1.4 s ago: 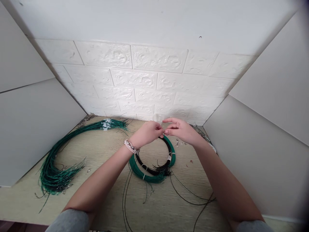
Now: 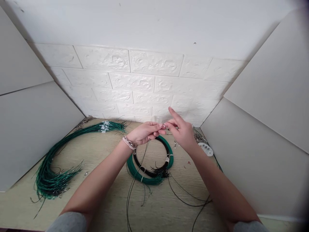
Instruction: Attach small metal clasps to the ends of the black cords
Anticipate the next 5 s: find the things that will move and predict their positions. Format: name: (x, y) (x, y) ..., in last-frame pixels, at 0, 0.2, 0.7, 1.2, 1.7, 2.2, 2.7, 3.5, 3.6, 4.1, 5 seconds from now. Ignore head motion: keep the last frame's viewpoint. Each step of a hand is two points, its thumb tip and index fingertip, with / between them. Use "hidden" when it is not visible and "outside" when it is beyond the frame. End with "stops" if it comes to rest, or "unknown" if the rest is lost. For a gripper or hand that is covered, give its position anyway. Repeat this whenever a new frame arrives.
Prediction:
thin dark cord: (146, 147) (147, 147) (150, 147) (156, 147) (160, 144) (163, 145) (161, 145) stops
left hand: (164, 126)/(165, 129) (163, 126)/(162, 129) (158, 125)/(157, 126) (158, 124)/(160, 125) (165, 126)/(164, 127) (166, 127)/(167, 128) (164, 125)/(164, 126) (162, 125)/(163, 125) stops
right hand: (166, 124)/(167, 109) (166, 126)/(165, 111) (165, 129)/(158, 124) (162, 123)/(161, 124) (170, 119)/(169, 121) (172, 117)/(172, 119) (168, 119)/(167, 123) (166, 128)/(166, 133) (167, 128)/(166, 134) (167, 128)/(168, 134) (165, 126)/(165, 130)

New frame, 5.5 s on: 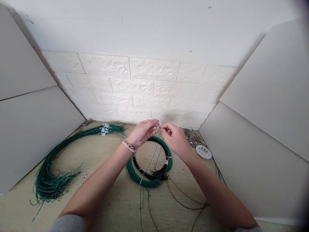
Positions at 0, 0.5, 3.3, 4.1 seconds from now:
left hand: (158, 121)/(159, 123) (161, 126)/(160, 123) (153, 122)/(152, 124) (161, 130)/(160, 131)
right hand: (163, 130)/(162, 133) (162, 130)/(160, 132) (148, 128)/(153, 128) (161, 129)/(160, 131)

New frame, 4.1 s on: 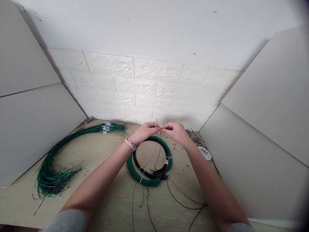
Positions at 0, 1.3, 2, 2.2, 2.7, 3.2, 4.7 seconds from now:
thin dark cord: (160, 145) (153, 148) (146, 150) stops
right hand: (163, 129)/(161, 131) (170, 132)/(166, 131) (169, 128)/(168, 128) (168, 127)/(167, 128) (167, 128)/(165, 132) (167, 131)/(167, 132) (165, 125)/(163, 126)

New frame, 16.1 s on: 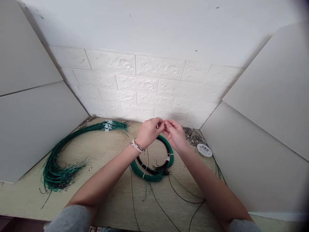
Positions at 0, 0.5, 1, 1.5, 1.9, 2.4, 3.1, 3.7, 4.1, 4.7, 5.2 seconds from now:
thin dark cord: (148, 153) (150, 150) (152, 147) stops
small metal clasp: (157, 126) hidden hidden hidden hidden hidden hidden hidden hidden hidden (175, 126)
right hand: (166, 123)/(165, 123) (166, 122)/(164, 122) (166, 122)/(164, 122) (167, 123)/(165, 124) (169, 123)/(166, 124) (168, 125)/(163, 125) (167, 126)/(165, 128) (168, 127)/(167, 128) (168, 126)/(167, 128) (168, 128)/(167, 130) (171, 126)/(169, 128)

